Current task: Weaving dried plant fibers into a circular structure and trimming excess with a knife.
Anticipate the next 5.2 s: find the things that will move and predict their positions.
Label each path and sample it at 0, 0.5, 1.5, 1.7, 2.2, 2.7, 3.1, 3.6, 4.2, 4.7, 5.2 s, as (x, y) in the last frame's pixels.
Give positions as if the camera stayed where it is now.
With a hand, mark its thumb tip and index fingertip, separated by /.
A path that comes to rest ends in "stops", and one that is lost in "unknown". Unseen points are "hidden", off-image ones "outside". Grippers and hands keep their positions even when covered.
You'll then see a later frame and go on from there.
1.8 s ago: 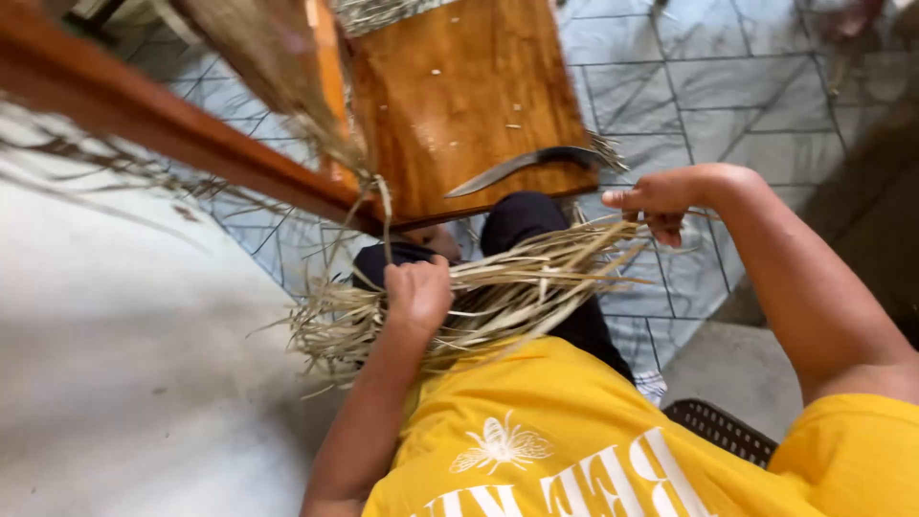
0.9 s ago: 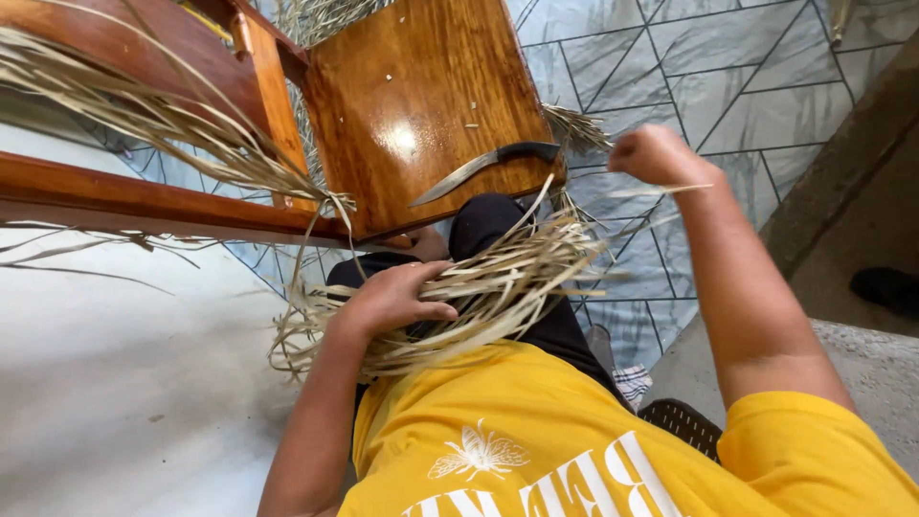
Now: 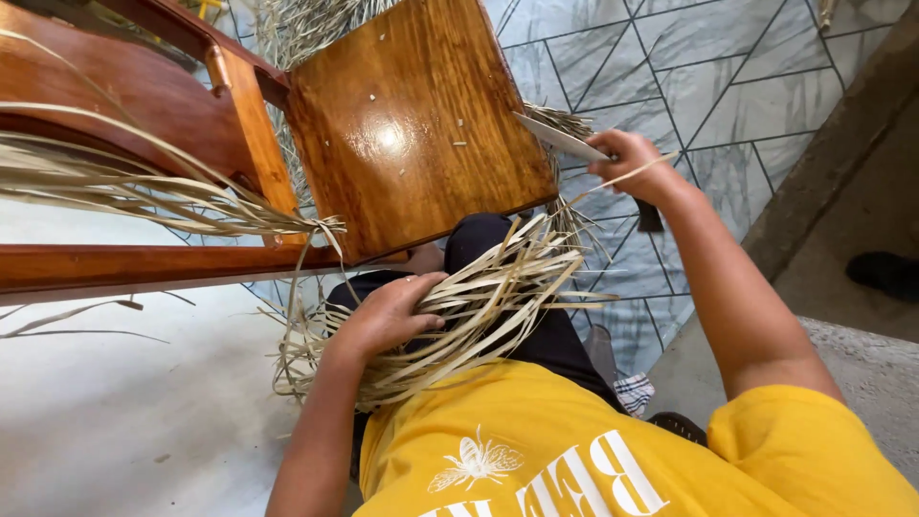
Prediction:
black-handled knife: (592, 154) (583, 192) (537, 206) (525, 204) (495, 181) (442, 123) (491, 116) (589, 143) (462, 163) (469, 185) (446, 199)
woven dried fiber piece with loose strands: (438, 313) (460, 301) (425, 316) (421, 319) (399, 325) (388, 325) (399, 320) (390, 325) (343, 362) (341, 357) (356, 346)
left hand: (447, 322)/(446, 272) (473, 245)/(481, 218) (522, 228)/(524, 237) (512, 232)/(514, 233) (490, 206)/(490, 213) (441, 203)/(451, 201) (462, 212)/(456, 191) (333, 284)/(333, 259) (293, 416)/(286, 402) (361, 371)/(347, 329) (415, 381)/(385, 334)
right hand: (589, 169)/(585, 147) (559, 210)/(557, 201) (525, 211)/(537, 222) (525, 214)/(539, 219) (504, 193)/(507, 216) (466, 139)/(482, 162) (513, 117)/(517, 113) (600, 140)/(594, 141) (500, 155)/(485, 138) (507, 168)/(498, 152) (481, 257)/(418, 219)

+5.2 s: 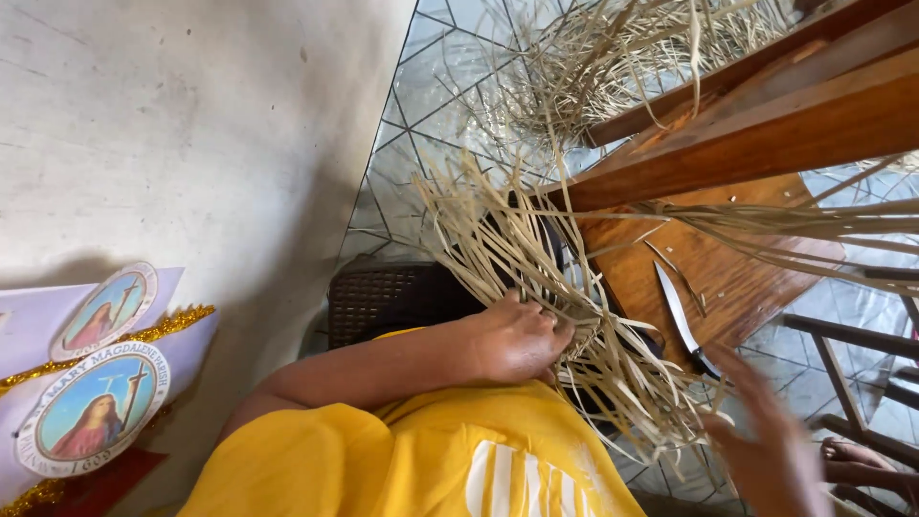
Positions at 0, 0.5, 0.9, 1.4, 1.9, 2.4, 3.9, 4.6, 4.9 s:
black-handled knife: (685, 330) (685, 330) (685, 330) (685, 330) (685, 330) (685, 330) (709, 302) (781, 292) (781, 292)
woven dried fiber piece with loose strands: (567, 309) (549, 306) (565, 317) (574, 312) (578, 317) (583, 318) (580, 296) (578, 294) (588, 310)
left hand: (556, 385)/(567, 319) (634, 329)/(626, 315) (583, 291)/(575, 290) (547, 281)/(555, 275) (539, 298)/(542, 295) (549, 303)/(549, 300) (542, 324)/(525, 298) (539, 309)/(536, 287) (544, 315)/(541, 298)
right hand: (701, 420)/(711, 341) (572, 395)/(569, 370) (645, 382)/(665, 342) (631, 331)/(622, 297) (641, 344)/(652, 308) (606, 369)/(608, 360) (696, 345)/(707, 336) (780, 405)/(790, 381) (601, 394)/(609, 364)

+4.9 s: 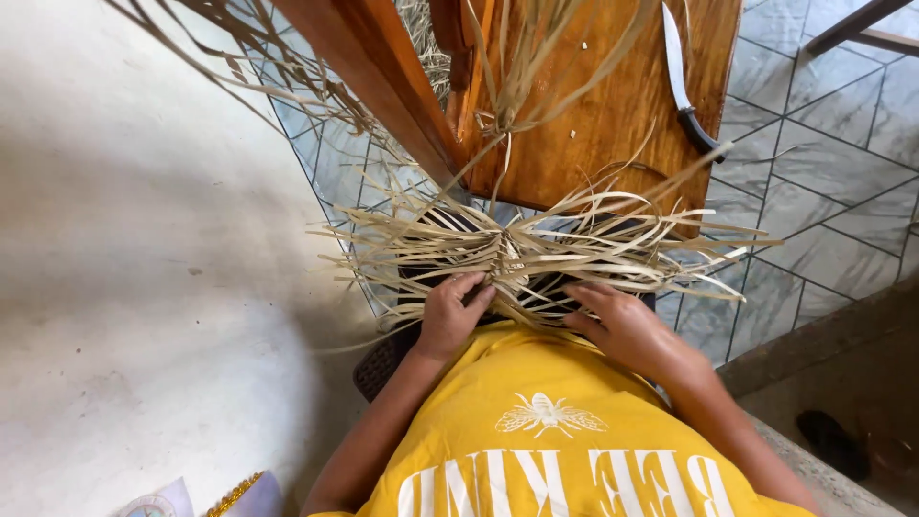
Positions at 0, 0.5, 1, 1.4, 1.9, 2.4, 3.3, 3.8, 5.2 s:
woven dried fiber piece with loose strands: (507, 263) (549, 267) (610, 244) (723, 247) (700, 248) (698, 199) (704, 188) (776, 155) outside
left hand: (495, 288)/(487, 276) (528, 318)/(556, 292) (555, 315)/(548, 279) (613, 364)/(653, 344) (676, 304)/(729, 278) (634, 249)/(661, 231) (648, 238)/(640, 242) (838, 117)/(752, 126) outside
right hand: (570, 317)/(564, 286) (541, 307)/(568, 246) (616, 290)/(631, 249) (774, 276)/(781, 242) (720, 257)/(737, 229) (718, 222)/(736, 195) (745, 204)/(759, 177) (809, 168)/(811, 148) outside

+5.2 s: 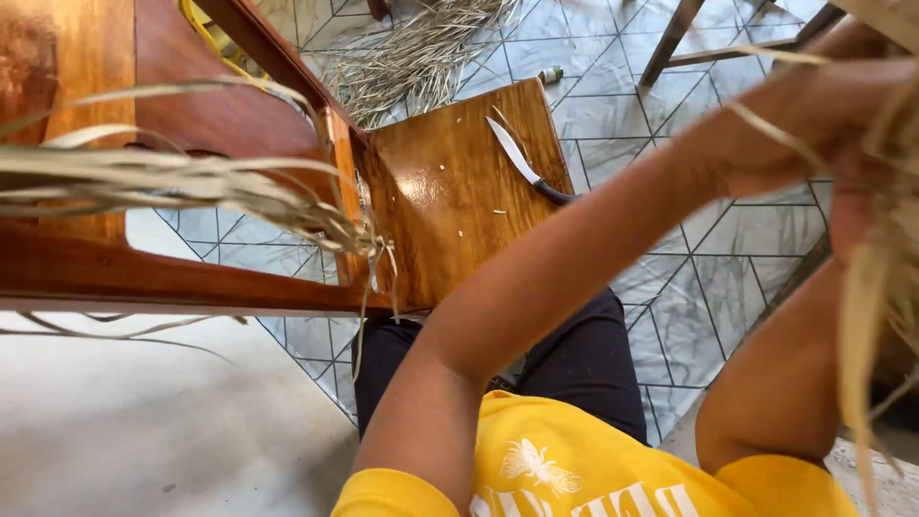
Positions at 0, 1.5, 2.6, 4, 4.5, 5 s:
woven dried fiber piece with loose strands: (887, 172) (542, 253) (505, 243) (493, 253) (490, 256) (493, 262)
left hand: (867, 121)/(883, 122) (528, 251)/(530, 251) (518, 283)/(513, 257) (478, 283)/(489, 275) (413, 180)/(360, 150) (471, 279)/(468, 239)
right hand: (888, 202)/(894, 157) (616, 225)/(598, 215) unknown

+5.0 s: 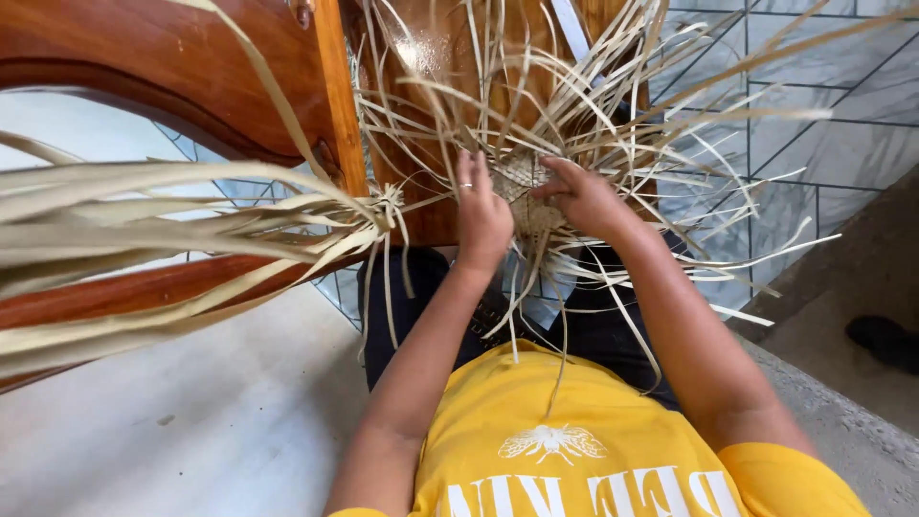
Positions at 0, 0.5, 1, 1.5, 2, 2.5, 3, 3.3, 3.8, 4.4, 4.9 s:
woven dried fiber piece with loose strands: (526, 187) (544, 186) (552, 187) (549, 178) (548, 193) stops
left hand: (495, 204)/(497, 153) (520, 205)/(532, 167) (535, 200)/(539, 167) (557, 183)/(589, 148) (518, 191)/(562, 137) (532, 198)/(544, 189) (532, 199)/(538, 187) (533, 199)/(535, 186) stops
right hand: (560, 208)/(534, 160) (620, 190)/(653, 134) (590, 193)/(576, 183) (608, 161)/(587, 125) (614, 150)/(604, 142) (635, 133)/(649, 114) (631, 108)/(637, 88) (609, 140)/(607, 142) (593, 148)/(586, 144) (589, 170)/(593, 168) (588, 161)/(592, 158)

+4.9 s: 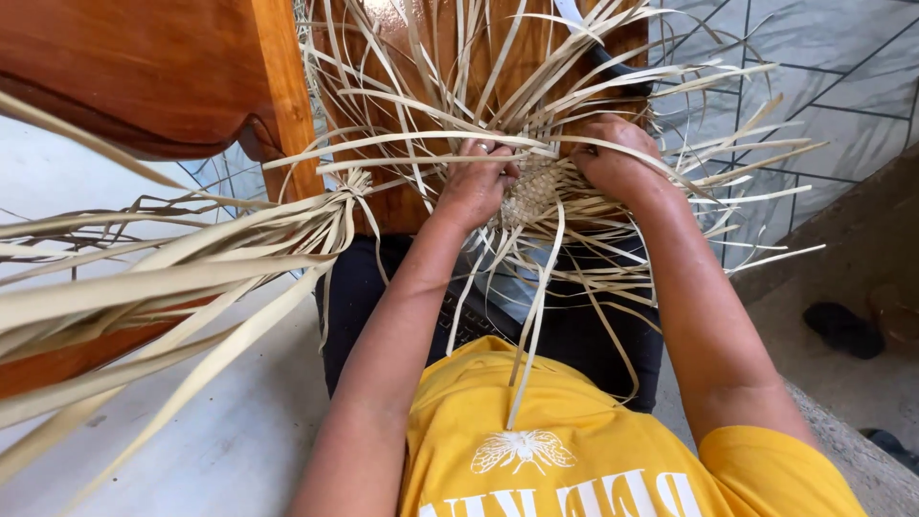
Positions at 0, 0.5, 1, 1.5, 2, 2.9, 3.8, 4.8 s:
right hand: (574, 153)/(578, 150) (585, 147)/(589, 147) (607, 143)/(614, 127) (600, 224)/(594, 224) (567, 213)/(569, 205) (562, 217)/(574, 220) (565, 224)/(579, 225) (576, 185)/(577, 180)

